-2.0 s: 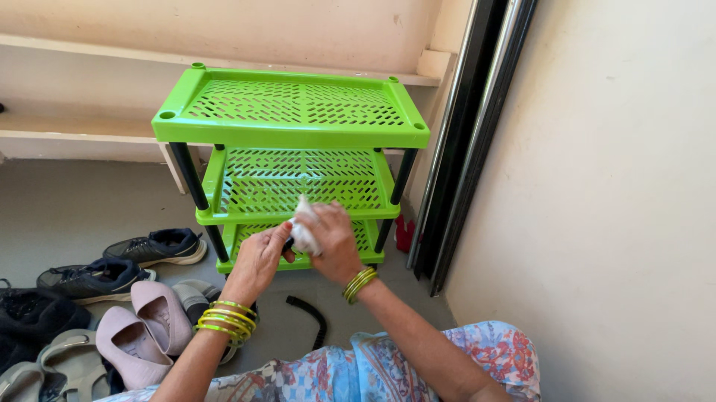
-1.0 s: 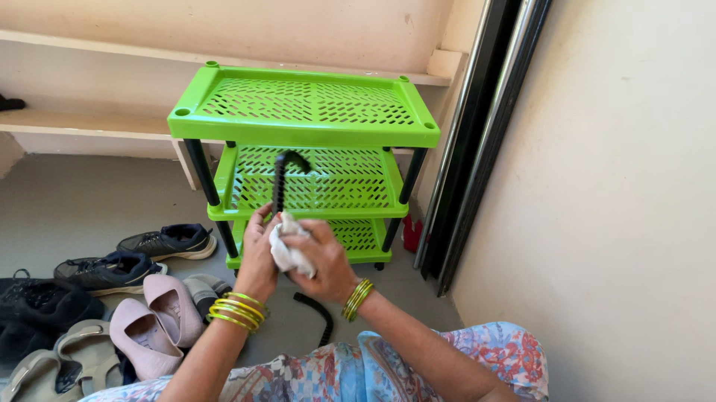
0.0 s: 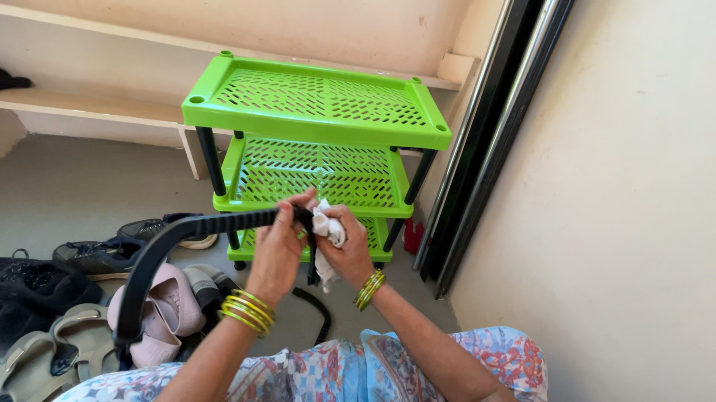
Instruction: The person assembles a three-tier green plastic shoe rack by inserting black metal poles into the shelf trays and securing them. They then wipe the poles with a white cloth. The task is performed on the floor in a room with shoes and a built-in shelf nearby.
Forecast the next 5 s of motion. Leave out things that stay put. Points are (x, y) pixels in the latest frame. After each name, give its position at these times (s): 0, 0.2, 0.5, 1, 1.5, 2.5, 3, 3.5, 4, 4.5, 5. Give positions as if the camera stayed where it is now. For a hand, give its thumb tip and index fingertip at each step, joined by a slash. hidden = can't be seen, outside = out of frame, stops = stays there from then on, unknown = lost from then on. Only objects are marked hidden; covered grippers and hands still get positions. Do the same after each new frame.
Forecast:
black curved plastic handle: (224, 223) (202, 219) (249, 232) (235, 227) (196, 220) (303, 223) (281, 242) (289, 242) (291, 238) (293, 239) (284, 234)
white cloth: (327, 232) (315, 241) (323, 227) (315, 229) (309, 244) (333, 225) (301, 235) (306, 232) (312, 226) (319, 224) (342, 215)
left hand: (284, 208)/(302, 201) (262, 201)/(283, 196) (298, 214)/(315, 206) (284, 208)/(301, 202) (255, 199)/(276, 192) (295, 221)/(288, 207) (303, 238)/(303, 224) (305, 239)/(304, 227) (308, 236)/(304, 224) (311, 238)/(308, 225) (302, 232)/(305, 225)
right hand: (314, 234)/(321, 217) (305, 242)/(312, 223) (318, 235)/(317, 214) (313, 239)/(309, 221) (304, 248)/(301, 230) (328, 230)/(327, 217) (316, 245)/(298, 223) (318, 241)/(303, 218) (321, 238)/(308, 213) (325, 236)/(314, 212) (340, 224)/(346, 196)

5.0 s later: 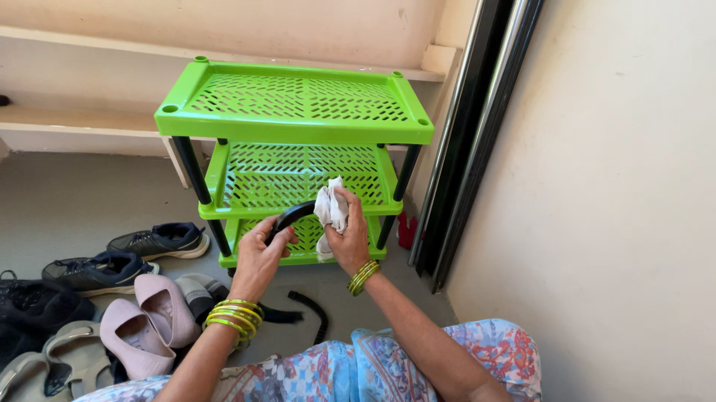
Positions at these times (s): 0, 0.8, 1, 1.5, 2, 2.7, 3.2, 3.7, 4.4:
black curved plastic handle: (272, 231) (279, 228) (278, 230) (256, 230) (236, 208) (229, 214) (278, 223) (258, 287) (259, 270)
white cloth: (330, 209) (317, 220) (302, 223) (290, 253) (296, 235) (290, 233) (309, 222) (298, 226) (316, 214)
left hand: (290, 228)/(293, 221) (296, 223)/(301, 214) (292, 223)/(300, 214) (246, 198)/(245, 191) (258, 212)/(216, 203) (256, 208)/(244, 202) (288, 226)/(278, 215) (284, 216)/(278, 214) (288, 223)/(283, 224)
right hand: (328, 219)/(332, 190) (319, 222)/(313, 204) (307, 229)/(301, 212) (288, 255)/(285, 227) (284, 244)/(282, 220) (290, 245)/(282, 222) (314, 230)/(301, 214) (308, 234)/(296, 212) (321, 216)/(314, 199)

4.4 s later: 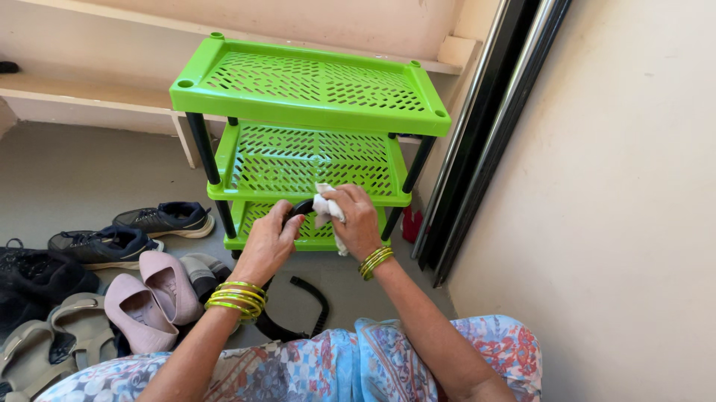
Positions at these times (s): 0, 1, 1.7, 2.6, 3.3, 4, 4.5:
black curved plastic handle: (268, 262) (283, 230) (282, 228) (276, 223) (299, 222) (308, 207) (329, 183)
white cloth: (328, 210) (318, 214) (334, 218) (345, 220) (292, 232) (388, 217) (347, 236)
left hand: (299, 218)/(294, 218) (303, 223)/(297, 220) (307, 228)/(295, 219) (301, 227)/(299, 215) (305, 237)/(300, 229) (301, 219)/(292, 236) (334, 193)/(341, 192)
right hand: (333, 212)/(327, 194) (325, 219)/(319, 202) (330, 207)/(330, 194) (334, 208)/(341, 193) (303, 234)/(299, 208) (386, 194)/(391, 178) (339, 239)/(353, 209)

